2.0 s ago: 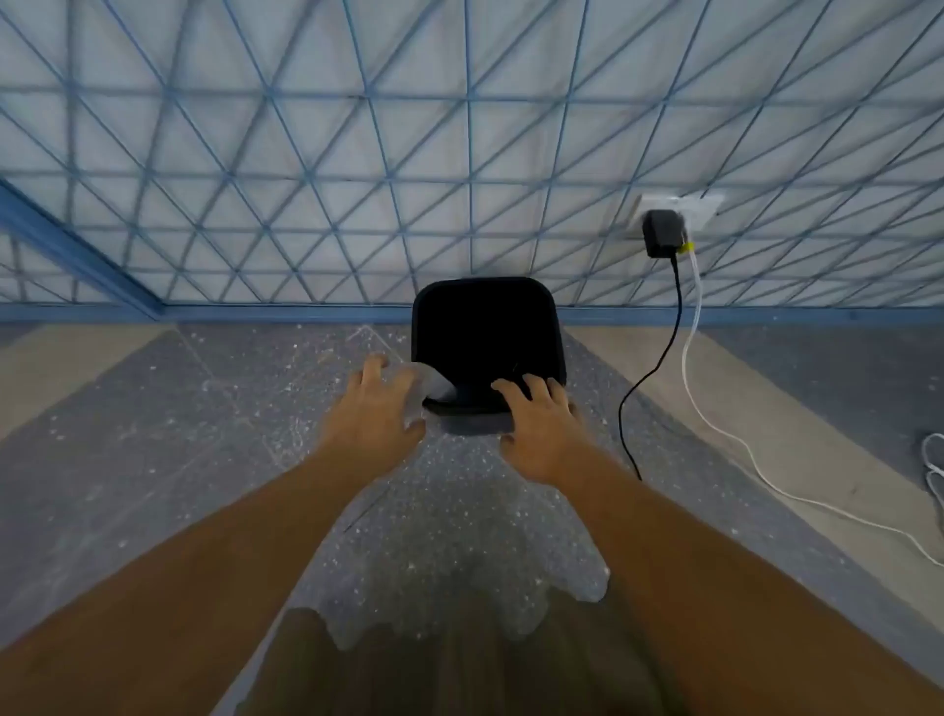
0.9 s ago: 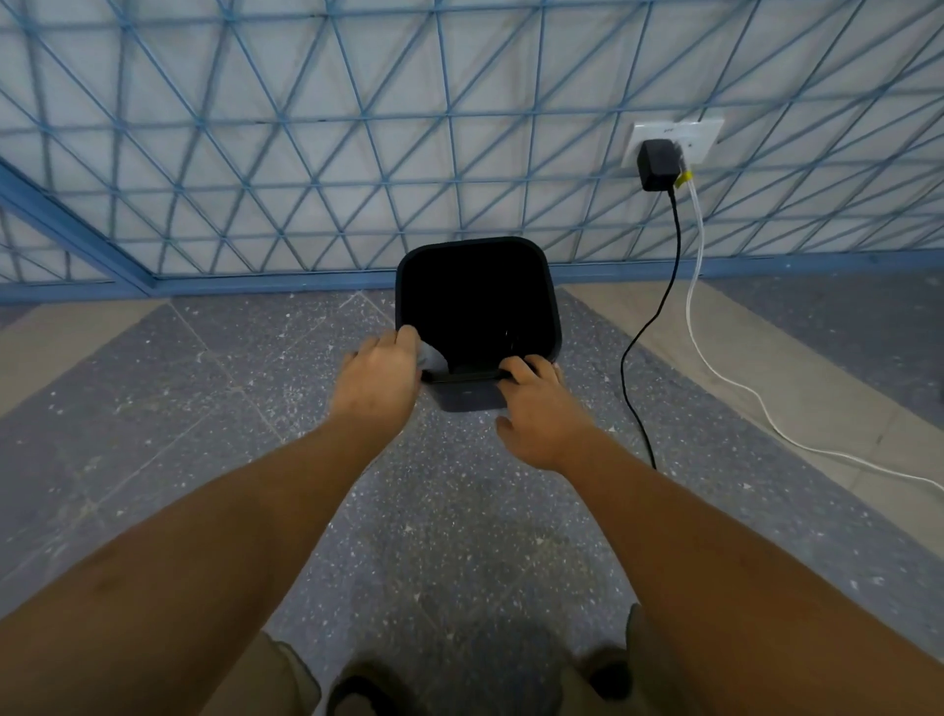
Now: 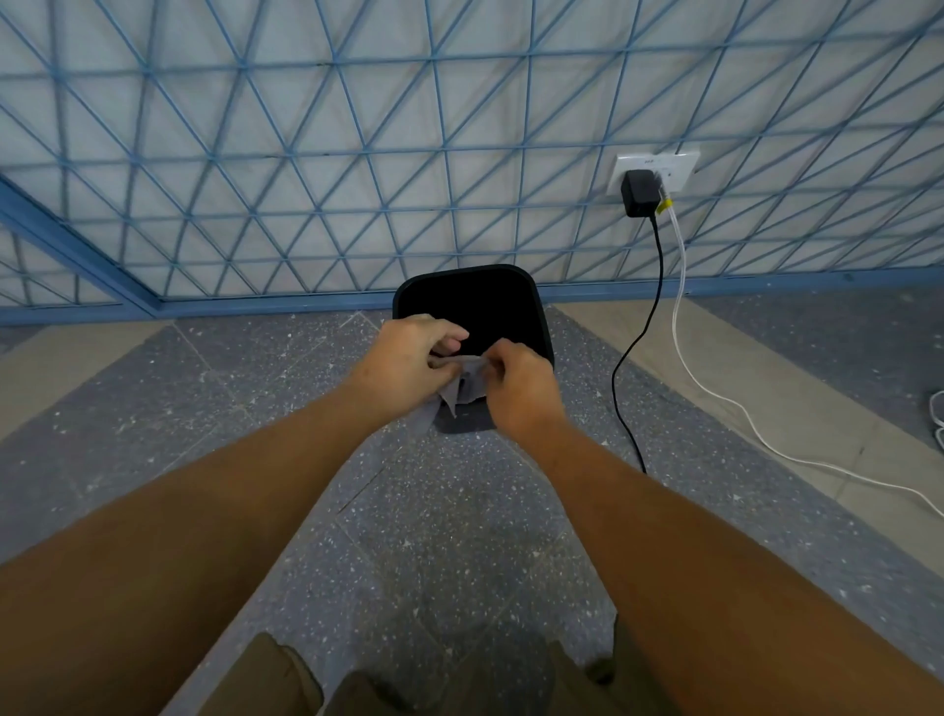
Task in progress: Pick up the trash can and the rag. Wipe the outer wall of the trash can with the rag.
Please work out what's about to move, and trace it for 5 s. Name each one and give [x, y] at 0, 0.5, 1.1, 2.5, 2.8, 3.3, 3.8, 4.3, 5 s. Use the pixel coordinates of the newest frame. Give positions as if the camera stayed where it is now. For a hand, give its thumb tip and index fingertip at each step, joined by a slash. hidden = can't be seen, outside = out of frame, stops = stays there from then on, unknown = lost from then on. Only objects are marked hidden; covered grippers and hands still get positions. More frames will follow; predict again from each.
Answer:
black plastic trash can: [474, 332] [474, 332] [467, 349] [491, 376] [459, 350] [485, 353] [481, 338] [474, 330] [436, 322]
gray cloth rag: [462, 379] [471, 363] [572, 352] [521, 300] [497, 272] [391, 291] [392, 269] [415, 248] [336, 312]
left hand: [449, 364]/[458, 332] [444, 341]/[447, 325] [467, 415]/[463, 393] [431, 313]/[448, 325] [407, 313]/[410, 341] [374, 335]/[400, 340] [353, 321]/[379, 319] [375, 329]/[404, 311] [244, 295]/[316, 327]
right hand: [494, 365]/[489, 370] [483, 371]/[487, 354] [605, 312]/[604, 335] [525, 298]/[534, 265] [529, 248]/[499, 248] [362, 295]/[368, 292] [362, 268]/[341, 246] [400, 247]/[376, 228] [285, 310]/[248, 308]

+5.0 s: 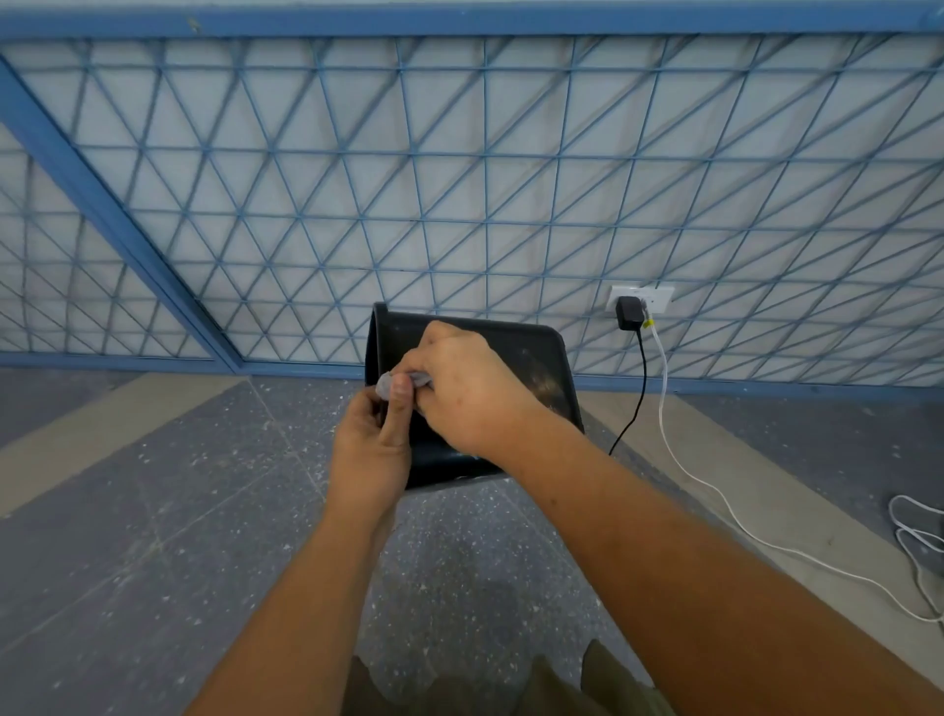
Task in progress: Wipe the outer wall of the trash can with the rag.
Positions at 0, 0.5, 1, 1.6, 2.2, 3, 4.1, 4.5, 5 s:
black plastic trash can: [475, 396] [470, 396] [439, 408] [403, 369] [421, 357] [389, 352] [423, 370] [439, 360] [452, 367]
gray cloth rag: [401, 382] [397, 411] [399, 447] [435, 421] [440, 410] [420, 411] [430, 370] [447, 378] [428, 337]
left hand: [404, 372]/[418, 391] [374, 389]/[407, 402] [356, 406]/[365, 405] [326, 374]/[352, 386] [343, 366]/[369, 387] [299, 362]/[333, 387] [344, 369]/[372, 393] [385, 362]/[403, 395] [396, 360]/[409, 386]
right hand: [409, 380]/[388, 377] [394, 401]/[405, 412] [405, 457]/[396, 436] [436, 430]/[436, 411] [435, 420]/[440, 399] [413, 421]/[417, 403] [430, 381]/[423, 356] [437, 377]/[437, 354] [426, 334]/[425, 312]

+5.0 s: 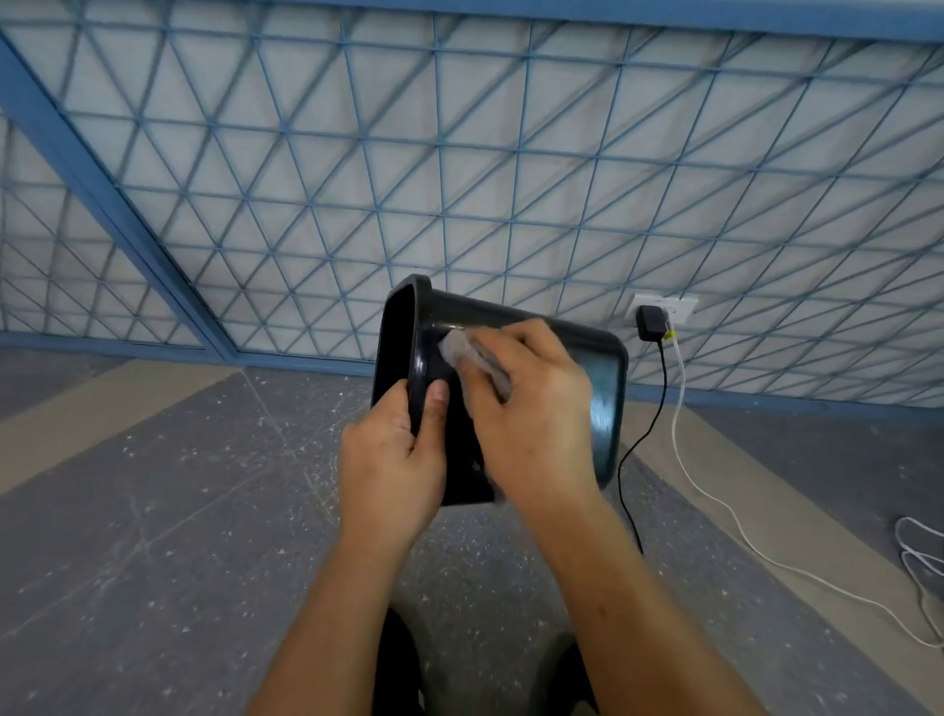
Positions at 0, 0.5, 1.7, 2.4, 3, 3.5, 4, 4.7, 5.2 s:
black plastic trash can: [496, 393] [495, 417] [504, 417] [505, 411] [502, 397] [522, 407] [520, 415] [499, 382] [468, 360]
gray cloth rag: [472, 359] [522, 369] [528, 363] [598, 359] [519, 409] [513, 377] [474, 422] [452, 424] [501, 385]
left hand: [435, 383]/[447, 411] [464, 406]/[458, 437] [470, 403]/[458, 443] [474, 399]/[462, 437] [420, 380]/[426, 429] [427, 381]/[434, 427] [418, 388]/[428, 436] [391, 372]/[413, 413] [362, 365]/[391, 405]
right hand: [471, 355]/[469, 330] [515, 360]/[517, 344] [525, 355]/[522, 353] [601, 349]/[595, 368] [508, 410]/[517, 407] [505, 369]/[509, 368] [471, 425]/[474, 421] [444, 420]/[460, 413] [488, 384]/[507, 388]

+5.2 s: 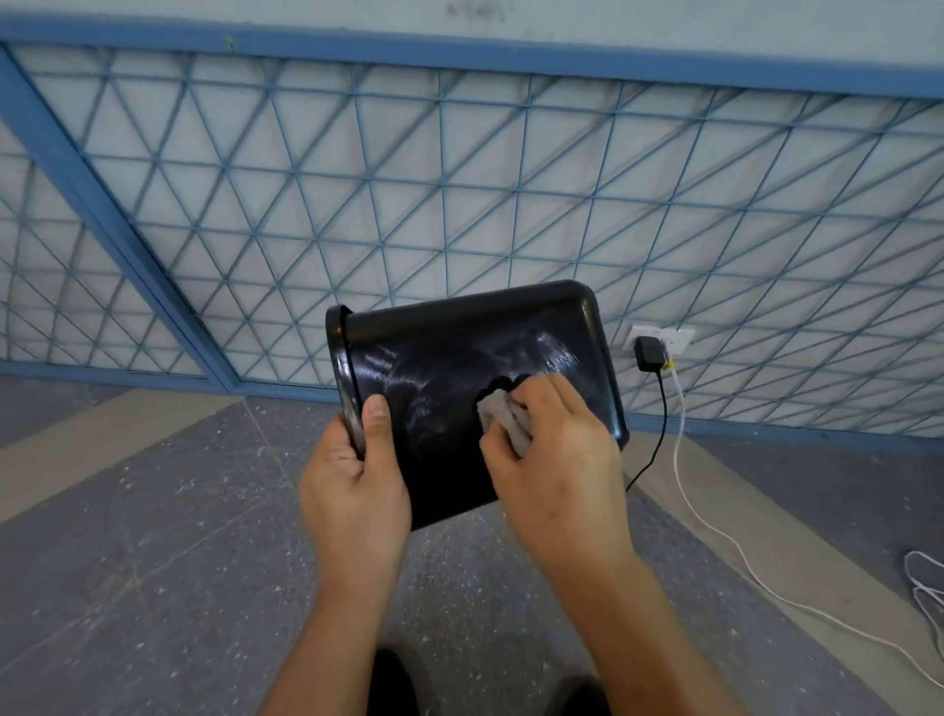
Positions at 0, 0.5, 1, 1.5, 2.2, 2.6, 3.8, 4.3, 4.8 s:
black plastic trash can: [472, 393] [498, 321] hidden hidden hidden hidden hidden hidden hidden
gray cloth rag: [504, 418] [482, 434] hidden hidden hidden hidden hidden hidden hidden
left hand: [369, 399]/[396, 437] [332, 349]/[385, 391] unknown
right hand: [492, 417]/[511, 421] [462, 438]/[471, 419] unknown

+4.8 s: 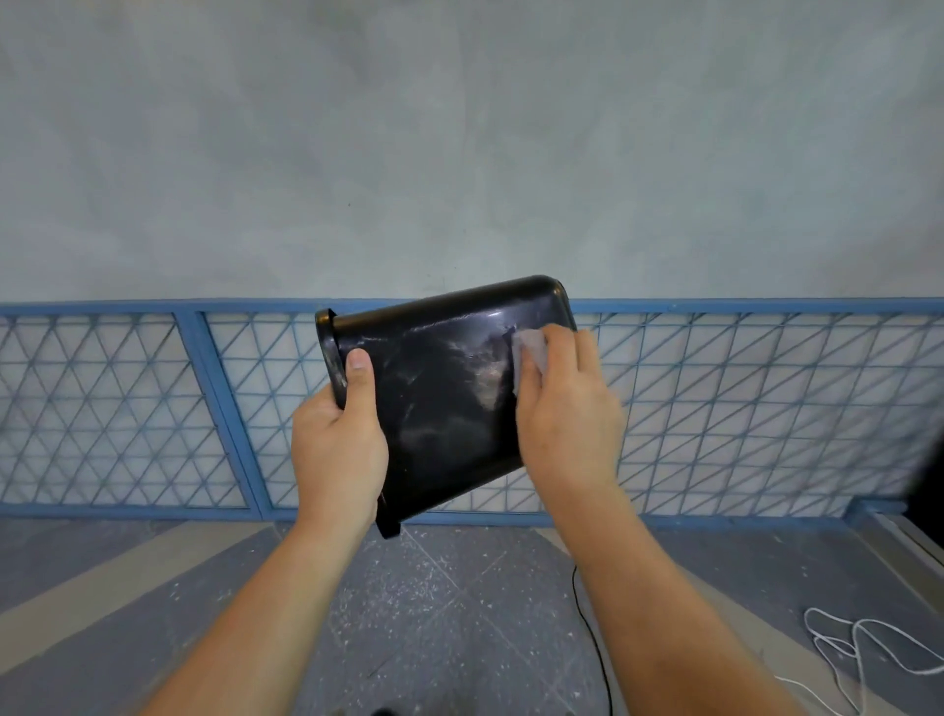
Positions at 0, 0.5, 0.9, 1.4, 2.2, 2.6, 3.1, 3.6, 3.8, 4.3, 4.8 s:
black plastic trash can: [448, 399] [471, 390] [460, 385] [457, 389] [459, 403] [471, 411] [454, 422] [467, 417] [457, 419] [448, 410] [460, 396]
gray cloth rag: [528, 354] [441, 375] [439, 367] [496, 357] [467, 370] [465, 361] [551, 358] [454, 364] [523, 354] [515, 388] [485, 440]
left hand: [354, 348]/[390, 388] [368, 343]/[398, 403] [358, 338]/[385, 397] [357, 338]/[383, 401] [364, 358]/[387, 420] [378, 369]/[400, 432] [370, 376]/[394, 434] [398, 373]/[403, 442] [376, 368]/[392, 433] [365, 361]/[376, 431] [367, 355]/[386, 420]
right hand: [530, 347]/[543, 341] [451, 376]/[459, 367] [450, 369]/[458, 358] [496, 350]/[507, 338] [471, 362]/[477, 351] [468, 350]/[471, 340] [561, 342]/[565, 339] [458, 354]/[466, 349] [531, 336]/[534, 333] [517, 377]/[522, 372] [492, 438]/[491, 422]

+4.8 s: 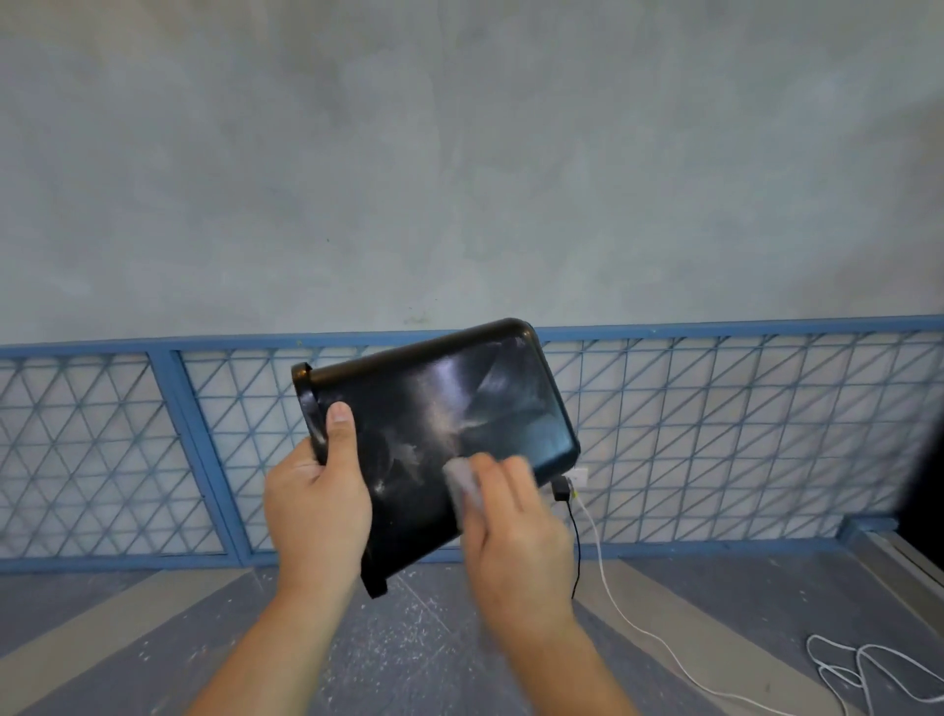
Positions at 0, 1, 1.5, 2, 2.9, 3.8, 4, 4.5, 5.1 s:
black plastic trash can: [434, 440] [402, 443] [422, 455] [436, 460] [444, 482] [412, 478] [395, 476] [407, 470] [435, 458]
gray cloth rag: [462, 486] [543, 424] [500, 438] [425, 448] [395, 441] [427, 438] [507, 431] [543, 493] [534, 527]
left hand: [334, 401]/[357, 468] [301, 397]/[332, 452] [338, 406]/[360, 474] [360, 411]/[366, 487] [379, 444]/[381, 514] [385, 487]/[364, 550] [388, 494]/[362, 564] [372, 485]/[343, 551] [405, 429]/[415, 400]
right hand: [468, 483]/[467, 466] [550, 412]/[550, 403] [499, 428]/[502, 423] [433, 451]/[429, 442] [393, 440]/[395, 432] [428, 418]/[432, 416] [505, 412]/[512, 428] [555, 430]/[548, 450] [572, 470]/[554, 467]

